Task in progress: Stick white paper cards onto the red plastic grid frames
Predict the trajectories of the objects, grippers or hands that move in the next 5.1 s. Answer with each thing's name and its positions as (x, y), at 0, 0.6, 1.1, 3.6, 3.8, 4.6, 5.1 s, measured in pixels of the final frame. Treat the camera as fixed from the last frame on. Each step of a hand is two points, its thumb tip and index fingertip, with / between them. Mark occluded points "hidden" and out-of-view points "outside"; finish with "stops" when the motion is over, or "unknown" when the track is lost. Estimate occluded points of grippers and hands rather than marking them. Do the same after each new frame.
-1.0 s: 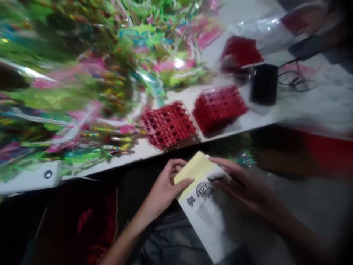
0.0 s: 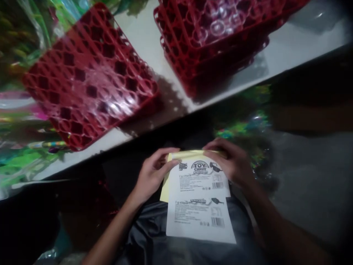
white Toy Candy label: (199, 177) (197, 171) (179, 173) hidden hidden hidden (52, 84)
left hand: (179, 160)/(178, 153) (178, 154)/(179, 151) (166, 155)/(170, 158) unknown
right hand: (204, 150)/(204, 151) (209, 154)/(211, 159) (180, 158)/(168, 151) unknown

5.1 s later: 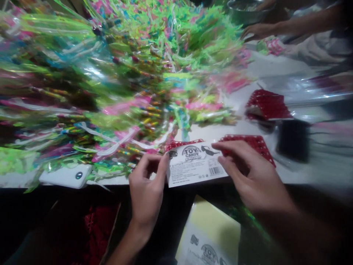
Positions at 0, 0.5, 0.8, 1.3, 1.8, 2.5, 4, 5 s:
white Toy Candy label: (196, 164) (194, 163) (193, 162) (192, 162) (194, 163) (193, 162) (213, 215) outside
red plastic grid frame: (185, 144) (185, 144) (185, 144) (185, 144) (185, 144) (185, 144) (206, 183) (201, 223)
left hand: (167, 156)/(167, 165) (167, 154)/(166, 165) (166, 154)/(167, 164) (166, 155)/(166, 164) (167, 155)/(167, 163) (167, 155)/(167, 163) (173, 193)/(177, 193) (194, 256)/(176, 223)
right hand: (220, 155)/(213, 147) (217, 154)/(210, 147) (217, 152)/(209, 146) (216, 153)/(209, 146) (218, 153)/(209, 147) (217, 155)/(209, 148) (236, 183)/(230, 182) (233, 233)/(233, 234)

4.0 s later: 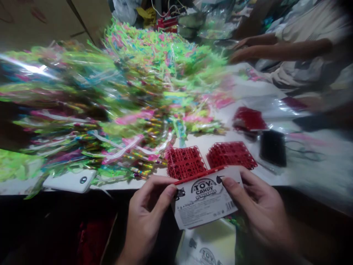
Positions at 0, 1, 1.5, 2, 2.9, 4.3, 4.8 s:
white Toy Candy label: (205, 199) (197, 221) (204, 239) (194, 220) (181, 143) (198, 209) (198, 202)
red plastic grid frame: (200, 175) (195, 195) (197, 201) (195, 187) (191, 174) (216, 250) (217, 240)
left hand: (174, 184)/(178, 184) (191, 215)/(178, 193) (184, 236)/(185, 207) (197, 218)/(191, 215) (188, 208)/(189, 208) (198, 217)/(210, 208) (199, 218)/(210, 211)
right hand: (221, 173)/(218, 175) (220, 209)/(216, 199) unknown

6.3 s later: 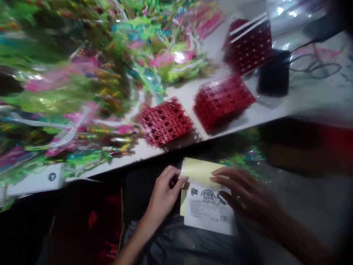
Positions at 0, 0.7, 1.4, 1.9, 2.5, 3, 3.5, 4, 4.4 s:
white Toy Candy label: (208, 208) (224, 211) (226, 219) (264, 171) (232, 193) (230, 194) (209, 201) (198, 190) (202, 194)
yellow backing sheet: (204, 180) (215, 184) (206, 223) (238, 158) (240, 152) (243, 166) (203, 170) (196, 224) (193, 222)
stack of label sheets: hidden hidden hidden (215, 218) (228, 249) stops
left hand: (187, 176)/(187, 181) (228, 225)/(206, 171) (205, 182)/(199, 177) (202, 195)/(195, 175) (214, 178)/(197, 144) (193, 177)/(192, 162) (172, 180)/(181, 183) (154, 174)/(158, 178) (163, 164)/(165, 172)
right hand: (226, 192)/(216, 182) (228, 178)/(219, 168) (221, 182)/(219, 181) (265, 148)/(260, 157) (251, 164)/(244, 142) (255, 168)/(258, 164) (241, 146)/(221, 160) (238, 149)/(231, 162) (219, 172)/(214, 168)

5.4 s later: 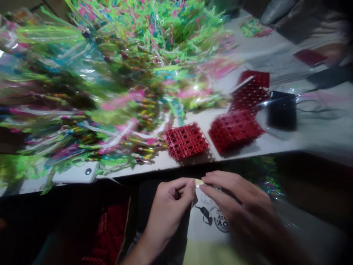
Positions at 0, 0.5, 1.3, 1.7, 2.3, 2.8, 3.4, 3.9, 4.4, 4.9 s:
white Toy Candy label: (212, 217) (218, 222) (219, 217) (221, 214) (219, 186) (196, 175) (204, 172) (201, 172) (196, 157) (191, 144)
yellow backing sheet: (210, 249) (209, 250) (219, 236) (220, 216) stops
left hand: (198, 179)/(198, 198) (206, 184)/(199, 203) (208, 206)/(204, 194) (203, 186)/(203, 189) (183, 173)/(181, 177) (176, 177)/(178, 175) (169, 172)/(170, 170) (170, 167)/(174, 167) (166, 154)/(157, 143) (165, 144)/(164, 143)
right hand: (223, 203)/(203, 192) (212, 188)/(205, 186) unknown

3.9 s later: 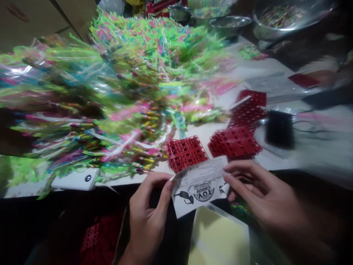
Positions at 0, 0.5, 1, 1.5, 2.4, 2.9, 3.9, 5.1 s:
white Toy Candy label: (200, 187) (196, 171) (191, 157) (188, 153) (188, 153) (188, 153) (187, 153) (212, 171)
red plastic grid frame: (186, 152) (186, 152) (186, 152) (186, 152) (186, 152) (186, 152) (185, 134) (202, 162)
left hand: (170, 180)/(174, 181) (166, 166)/(159, 155) (166, 157)/(165, 155) (167, 149)/(167, 149) (168, 149)/(167, 149) (168, 150)/(167, 149) (166, 151)/(161, 147) (178, 177)/(176, 163)
right hand: (225, 173)/(225, 173) (223, 170)/(213, 160) (210, 150)/(207, 142) (204, 147)/(202, 140) (204, 149)/(202, 141) (209, 144)/(202, 140) (208, 146)/(203, 137) (234, 169)/(231, 166)

